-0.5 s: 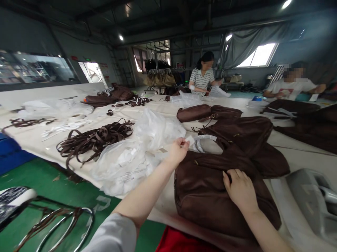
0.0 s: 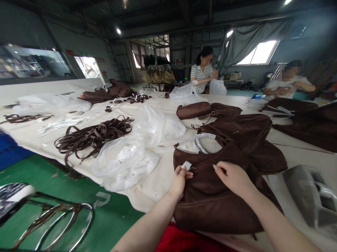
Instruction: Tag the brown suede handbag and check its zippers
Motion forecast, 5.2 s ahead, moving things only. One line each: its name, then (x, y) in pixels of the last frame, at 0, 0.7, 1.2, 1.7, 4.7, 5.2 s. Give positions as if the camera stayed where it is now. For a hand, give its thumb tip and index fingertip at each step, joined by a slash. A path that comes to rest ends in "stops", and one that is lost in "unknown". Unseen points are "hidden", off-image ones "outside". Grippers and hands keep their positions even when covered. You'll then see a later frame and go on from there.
small white paper tag: (186, 166) (187, 169) (189, 173) (187, 171) (190, 174) (190, 175)
left hand: (187, 166)/(187, 170) (186, 169)/(184, 171) (190, 171)/(188, 173) (187, 170)/(183, 172) (192, 171)/(189, 175) (192, 170)/(190, 175)
right hand: (214, 168)/(218, 175) (195, 173)/(195, 172) (196, 171)/(196, 173) (195, 175)/(195, 173) unknown

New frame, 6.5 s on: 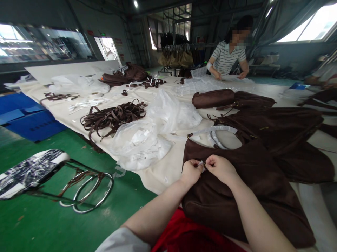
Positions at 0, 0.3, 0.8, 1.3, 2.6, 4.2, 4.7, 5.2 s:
brown suede handbag: (236, 189) (237, 190) (238, 190) (237, 191) (235, 185) (229, 175) (229, 168) (230, 180)
piece of clear tape: hidden hidden hidden hidden hidden outside (311, 214) (243, 184)
right hand: (208, 165)/(207, 165) (210, 163)/(208, 161) (208, 164)/(204, 161) (211, 167)/(207, 164) (206, 165)/(202, 167) outside unknown

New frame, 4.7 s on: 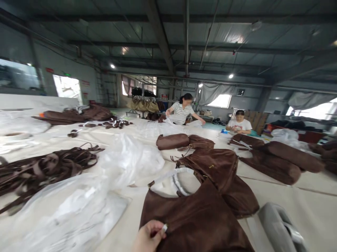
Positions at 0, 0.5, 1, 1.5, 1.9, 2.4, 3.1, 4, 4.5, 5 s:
brown suede handbag: (192, 223) (194, 242) (197, 240) outside outside outside outside outside outside outside
small white paper tag: (164, 228) (165, 231) (160, 232) (166, 230) (166, 235) (170, 236) (170, 233) (164, 225) (162, 220) (168, 221)
piece of clear tape: outside (208, 243) (162, 230) (166, 229) (165, 236) hidden hidden hidden hidden hidden
left hand: (168, 228)/(164, 232) (162, 232)/(164, 231) (158, 240)/(160, 220) (160, 237)/(166, 228) (167, 232)/(169, 236) (167, 238)/(172, 238) (171, 239)/(172, 242) (156, 230)/(158, 222) (140, 221)/(143, 222) (139, 220)/(143, 222)

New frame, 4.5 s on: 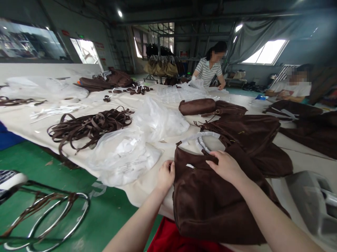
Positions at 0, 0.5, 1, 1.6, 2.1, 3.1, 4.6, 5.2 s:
brown suede handbag: (221, 196) (217, 196) (244, 122) (221, 177) (217, 173) (209, 175) (210, 163) (210, 164)
small white paper tag: (190, 166) (195, 167) (320, 105) (233, 191) (231, 196) (226, 197) (224, 179) hidden
left hand: (173, 164)/(175, 165) (172, 163)/(175, 165) (170, 162)/(174, 164) (190, 161)/(192, 162) (241, 180)/(242, 182) (227, 191)/(225, 185) (224, 174)/(222, 169) (225, 174)/(223, 174)
right hand: (208, 161)/(208, 156) (199, 172)/(201, 163) (307, 117)/(297, 114) (224, 215)/(228, 231) (234, 199)/(230, 193) (230, 203)/(227, 201) (224, 180)/(222, 180) (227, 181)/(224, 182)

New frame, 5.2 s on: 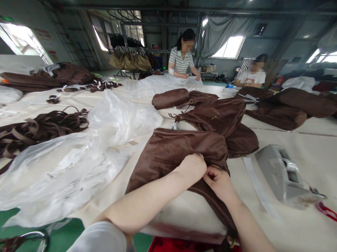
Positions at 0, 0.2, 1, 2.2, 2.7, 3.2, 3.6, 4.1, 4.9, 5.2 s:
small white paper tag: hidden hidden hidden hidden (195, 156) (194, 153) (193, 151) (196, 161) (192, 164) (188, 166)
left hand: (200, 166)/(199, 167) (201, 166)/(199, 167) (199, 166)/(198, 166) (198, 165)/(198, 164) (195, 156)/(194, 152) (195, 155)/(196, 151) (193, 157)/(193, 154) (195, 160)/(192, 163) (184, 153)/(189, 153) (186, 157)/(189, 155)
right hand: (203, 173)/(201, 175) (205, 171)/(204, 172) (202, 175)/(202, 178) (211, 171)/(206, 166) (203, 173)/(204, 170) (208, 172)/(206, 175) (207, 172)/(207, 175) (205, 172)/(205, 175) (193, 165)/(194, 167) (188, 166)/(188, 168)

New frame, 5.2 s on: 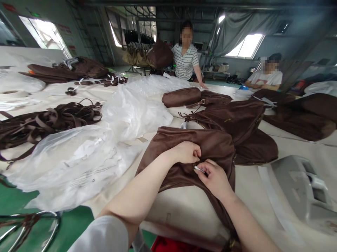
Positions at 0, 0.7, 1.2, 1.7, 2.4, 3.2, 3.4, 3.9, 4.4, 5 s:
brown suede handbag: (192, 158) (193, 157) (191, 157) (186, 151) (186, 151) (189, 151) (189, 152) stops
small white paper tag: (199, 169) (207, 168) (206, 164) hidden hidden (200, 161) (200, 161) (200, 163) (200, 162) (199, 160)
left hand: (197, 160)/(200, 158) (204, 164)/(202, 162) (207, 164)/(204, 161) (202, 153)/(203, 150) (200, 157)/(201, 153) (203, 160)/(200, 156) (204, 164)/(201, 158) (204, 162)/(199, 159) (203, 166)/(202, 161) (202, 162)/(204, 155)
right hand: (198, 169)/(198, 170) (209, 168)/(207, 170) (211, 165)/(214, 169) (210, 166)/(211, 169) (214, 171)/(216, 177) (216, 172)/(220, 178) (214, 172)/(218, 178) (217, 173)/(222, 180) (217, 175)/(220, 181) (219, 173)/(221, 179)

